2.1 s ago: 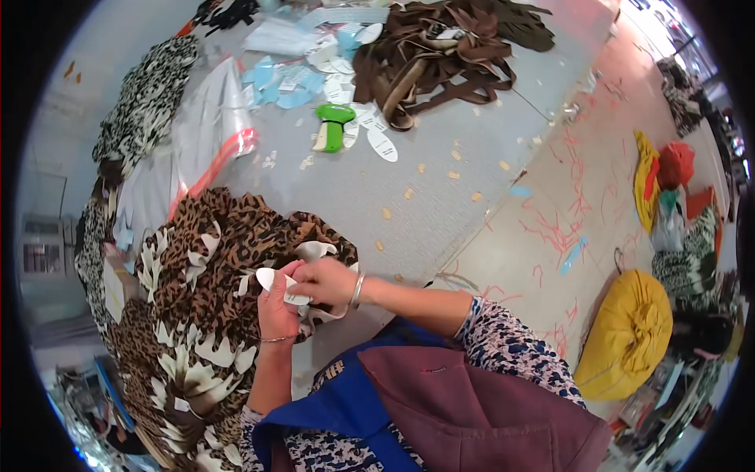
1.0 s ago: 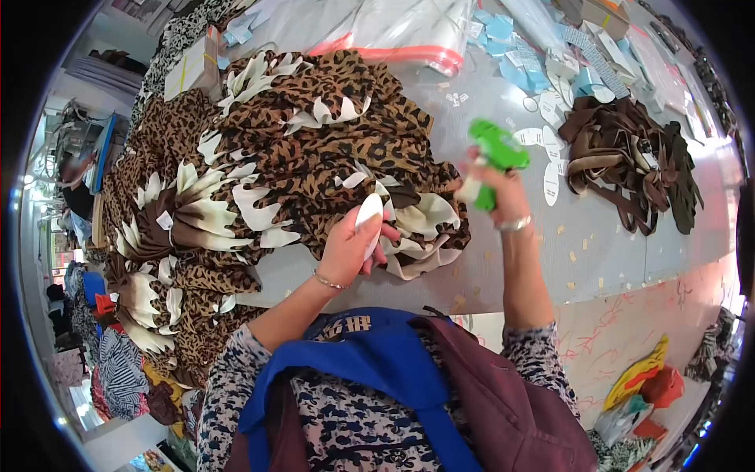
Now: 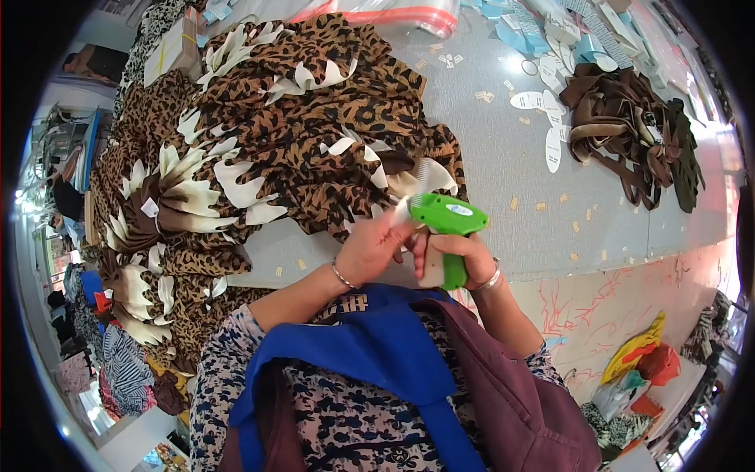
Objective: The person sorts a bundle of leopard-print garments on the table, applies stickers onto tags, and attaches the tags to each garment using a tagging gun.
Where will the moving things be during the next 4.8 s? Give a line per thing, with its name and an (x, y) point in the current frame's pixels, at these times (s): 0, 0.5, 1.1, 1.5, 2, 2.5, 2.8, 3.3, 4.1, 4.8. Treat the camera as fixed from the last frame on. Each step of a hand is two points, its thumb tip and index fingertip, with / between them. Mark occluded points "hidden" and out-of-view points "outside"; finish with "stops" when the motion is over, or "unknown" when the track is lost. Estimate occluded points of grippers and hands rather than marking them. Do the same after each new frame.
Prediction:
green tagging gun: (447, 225) (505, 223) (502, 230) (503, 204) (470, 213) (480, 222) (459, 219) (457, 219) (454, 220) (447, 222)
white oval hang tag: (401, 214) (474, 207) (469, 216) (465, 191) (435, 203) (438, 210) (418, 212) (414, 212) (408, 209) (401, 214)
leopard-print garment: (383, 183) (398, 190) (394, 185) (354, 188) (351, 185) (361, 191) (350, 192) stops
left hand: (410, 224)/(413, 228) (400, 218)/(392, 184) (391, 146)/(395, 138) (369, 275)/(374, 259) (424, 171)/(403, 141) (387, 164)/(389, 133) (386, 175)/(402, 163) (400, 176)/(403, 164) (401, 176)/(401, 174) (400, 177)/(402, 176)
right hand: (430, 242)/(419, 221) (493, 223)/(486, 211) (486, 228)/(479, 225) (487, 206)/(476, 204) (457, 211)/(447, 211) (460, 224)/(450, 223) (441, 225)/(431, 219) (441, 226)/(427, 226) (430, 226)/(420, 231) (421, 228)/(414, 236)

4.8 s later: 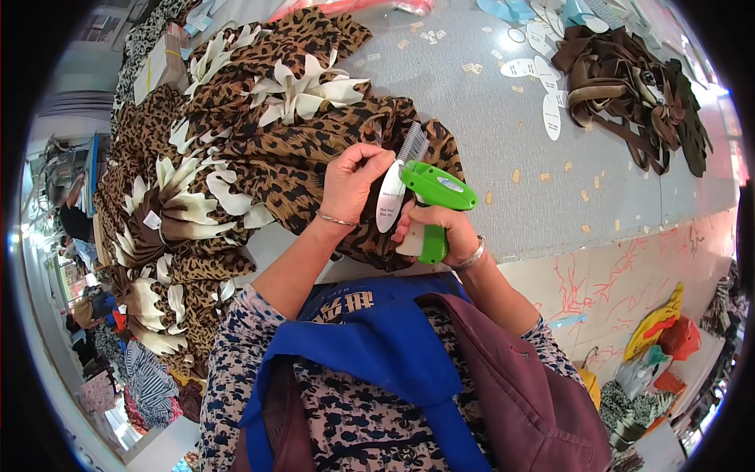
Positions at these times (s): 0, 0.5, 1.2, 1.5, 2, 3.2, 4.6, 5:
green tagging gun: (435, 198) (432, 199) (442, 202) (551, 162) (548, 109) (576, 115) (456, 181) (441, 197)
white oval hang tag: (390, 196) (389, 202) (392, 217) (384, 162) (222, 236) (391, 253) stops
white oval hang tag: (551, 117) (551, 117) (551, 117) (551, 117) hidden (547, 123) (391, 175) (392, 181)
leopard-print garment: (342, 177) (339, 176) (363, 171) (374, 189) (306, 216) (326, 241) (309, 264) (309, 264)
left hand: (386, 157)/(388, 156) (386, 165)/(389, 167) (392, 182)/(393, 180) (347, 157)/(351, 161) (126, 220)/(129, 196) (385, 230)/(383, 200) (413, 195)/(413, 195) (408, 199)/(416, 200)
right hand: (413, 209)/(407, 218) (410, 213)/(405, 221) (422, 216)/(420, 220) (528, 172)/(524, 157) (545, 120)/(561, 112) (554, 125)/(565, 120) (428, 188)/(427, 186) (417, 207)/(410, 196)

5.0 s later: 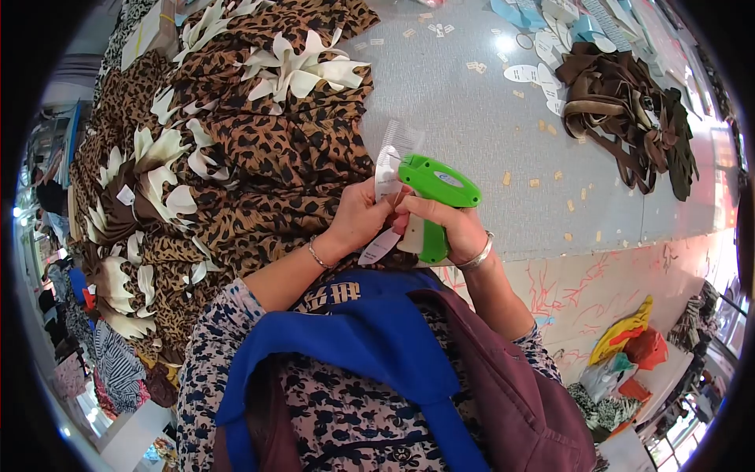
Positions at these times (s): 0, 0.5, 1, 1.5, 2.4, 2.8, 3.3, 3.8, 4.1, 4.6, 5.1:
green tagging gun: (438, 194) (438, 193) (466, 178) (461, 181) (352, 166) (341, 165) (302, 177) (319, 178) (283, 211) stops
white oval hang tag: (387, 172) (390, 172) (427, 168) (427, 172) (315, 157) (307, 157) (281, 162) (287, 166) (246, 224) stops
leopard-print garment: (295, 142) (295, 142) (295, 142) (303, 135) (176, 153) (179, 185) (192, 173) (189, 178) (186, 177) stops
left hand: (401, 192)/(409, 194) (387, 199)/(397, 180) (362, 164)/(353, 142) (310, 146)/(305, 136) (91, 193)/(92, 165) (104, 228)/(107, 205) (135, 220)/(128, 209) (213, 192)/(213, 185) (219, 181)/(226, 176) (234, 186)/(243, 179) (236, 190)/(242, 181)
right hand: (413, 202)/(405, 190) (414, 202)/(407, 190) (449, 179)/(441, 178) (445, 178)/(438, 174) (326, 181)/(322, 151) (309, 174)/(313, 149) (278, 185)/(286, 169) (291, 181)/(293, 166) (272, 222)/(260, 234) stops

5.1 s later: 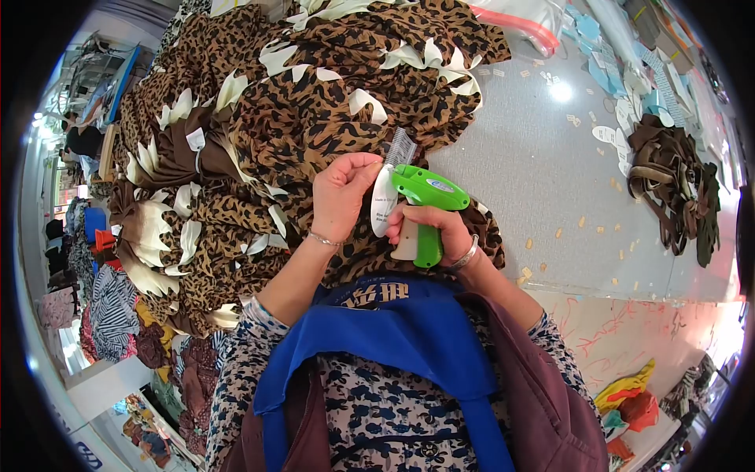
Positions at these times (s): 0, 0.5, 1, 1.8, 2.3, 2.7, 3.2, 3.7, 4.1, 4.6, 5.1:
green tagging gun: (428, 201) (431, 212) (471, 219) (627, 159) (620, 191) (630, 186) (620, 178) (617, 172) (546, 181) (552, 192) (547, 194)
white oval hang tag: (382, 201) (393, 209) (439, 233) (517, 252) (537, 253) (548, 254) stops
white oval hang tag: hidden hidden hidden hidden hidden (611, 187) (607, 171) (590, 158) (498, 160) (497, 164) (494, 170)
leopard-print garment: (313, 132) (325, 139) (359, 138) (428, 188) (419, 194) (468, 218) (409, 231) (431, 223) (448, 226) stops
left hand: (374, 166)/(378, 159) (377, 190)/(385, 177) (400, 194)/(403, 189) (483, 293)/(486, 290) (511, 274)/(510, 268) (475, 165)/(471, 149) (414, 213)/(390, 203) (437, 193)/(433, 176) (503, 153)/(503, 152) (502, 161)/(501, 152) (498, 169)/(500, 158)
right hand: (410, 209)/(393, 219) (411, 221)/(399, 231) (459, 225)/(450, 231) (623, 166)/(632, 158) (616, 198)/(620, 179) (614, 185)/(631, 189) (606, 182)/(624, 180) (597, 169)/(601, 164) (525, 183)/(522, 175) (535, 199)/(524, 191) (531, 201)/(521, 188)

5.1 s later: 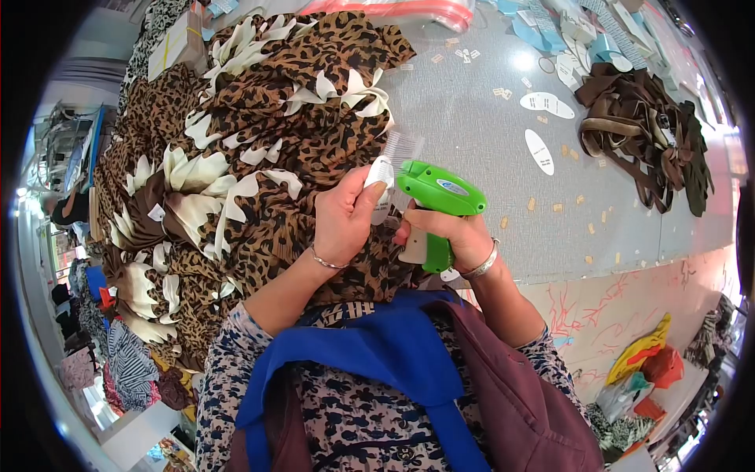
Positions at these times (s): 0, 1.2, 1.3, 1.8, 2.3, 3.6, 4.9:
green tagging gun: (439, 201) (475, 201) (468, 195) (399, 190) (372, 209) (390, 194) (374, 197)
white oval hang tag: (379, 189) (444, 196) (435, 190) (365, 178) hidden (354, 192) (339, 194)
leopard-print garment: (313, 136) (314, 116) (290, 132) (310, 229) (314, 249) (235, 250) (239, 226)
left hand: (381, 187)/(385, 173) (282, 134)/(285, 123) (251, 152)/(259, 131) (291, 256)/(301, 244) (343, 296)/(363, 283) (176, 282)/(184, 276) (205, 183)/(212, 183)
right hand: (414, 216)/(408, 201) (460, 202)/(451, 201) (453, 195)/(441, 190) (380, 187)/(371, 182) (355, 243)/(349, 213) (370, 206)/(368, 207) (351, 209)/(346, 209)

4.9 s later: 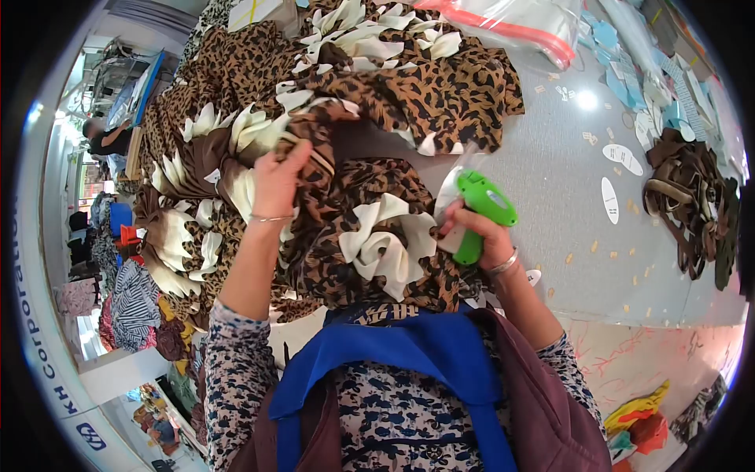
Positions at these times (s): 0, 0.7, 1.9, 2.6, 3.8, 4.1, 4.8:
green tagging gun: (483, 208) (358, 186) (466, 101) (511, 232) (511, 228) (510, 231) (496, 238)
white oval hang tag: (448, 196) (327, 165) hidden (477, 201) (476, 223) (477, 227) (470, 234)
leopard-print garment: (342, 201) (298, 197) (350, 164) (416, 223) (412, 213) (411, 213) (408, 219)
left hand: (306, 145)/(309, 147) (210, 177)/(240, 150) (304, 175)/(275, 151) (423, 260)/(442, 224) (467, 201)/(467, 208) (467, 202)/(465, 209) (458, 214)/(456, 222)
right hand: (459, 214)/(450, 212) (335, 204)/(334, 162) (410, 131)/(423, 68) (482, 248)/(485, 208) (498, 231)/(486, 234) (496, 238)/(485, 229) (482, 242)/(472, 242)

